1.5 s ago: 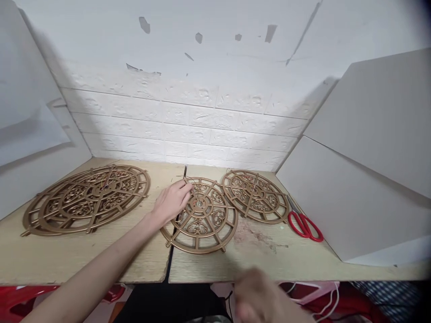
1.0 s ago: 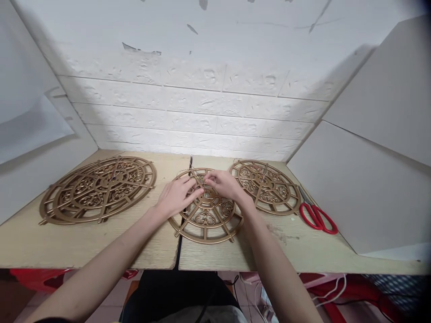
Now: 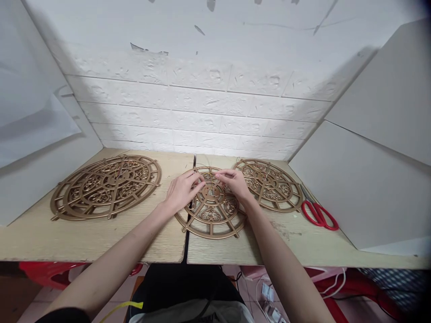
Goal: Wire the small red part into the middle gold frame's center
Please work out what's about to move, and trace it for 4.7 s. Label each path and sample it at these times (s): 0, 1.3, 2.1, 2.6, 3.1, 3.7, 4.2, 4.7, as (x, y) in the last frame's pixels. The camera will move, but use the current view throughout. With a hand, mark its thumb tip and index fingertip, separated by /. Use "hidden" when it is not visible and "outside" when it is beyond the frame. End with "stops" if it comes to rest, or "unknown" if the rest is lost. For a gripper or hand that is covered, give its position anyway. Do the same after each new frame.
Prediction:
right hand: (214, 176)/(214, 175) (206, 185)/(205, 187) (208, 182)/(206, 181) (209, 181)/(207, 181) (209, 182)/(207, 182) (209, 182)/(208, 184) stops

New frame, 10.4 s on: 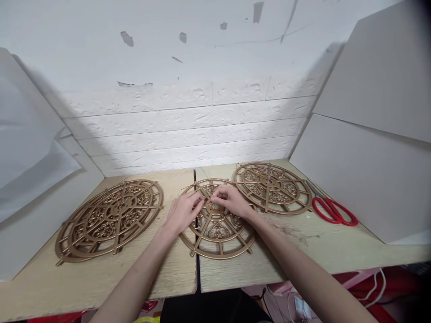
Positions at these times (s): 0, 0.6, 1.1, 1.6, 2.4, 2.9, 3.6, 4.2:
small red battery-like cylinder: (203, 199) (190, 196) (176, 193) (193, 202) (205, 214) (204, 213) (204, 213) (202, 211)
thin electrical wire: hidden (227, 173) (228, 174) (226, 179) (211, 193) (211, 192) stops
left hand: (202, 200)/(203, 203) (200, 198)/(201, 199) (178, 185)/(172, 175) (200, 190)/(201, 183) (211, 203)/(211, 192) (210, 202)/(209, 194) (208, 201)/(207, 189) (206, 198)/(204, 187)
right hand: (210, 199)/(212, 201) (226, 181)/(222, 180) (228, 177)/(223, 177) (227, 181)/(223, 180) (212, 195)/(211, 198) (214, 193)/(212, 193) (213, 194)/(211, 191) (216, 190)/(213, 190)

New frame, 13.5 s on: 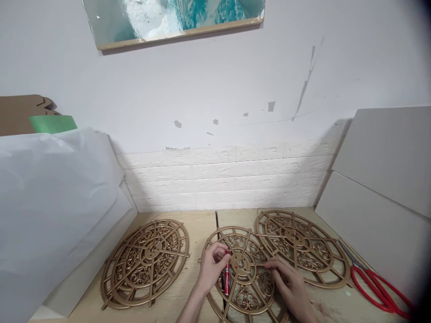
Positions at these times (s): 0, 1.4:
small red battery-like cylinder: (227, 275) (229, 264)

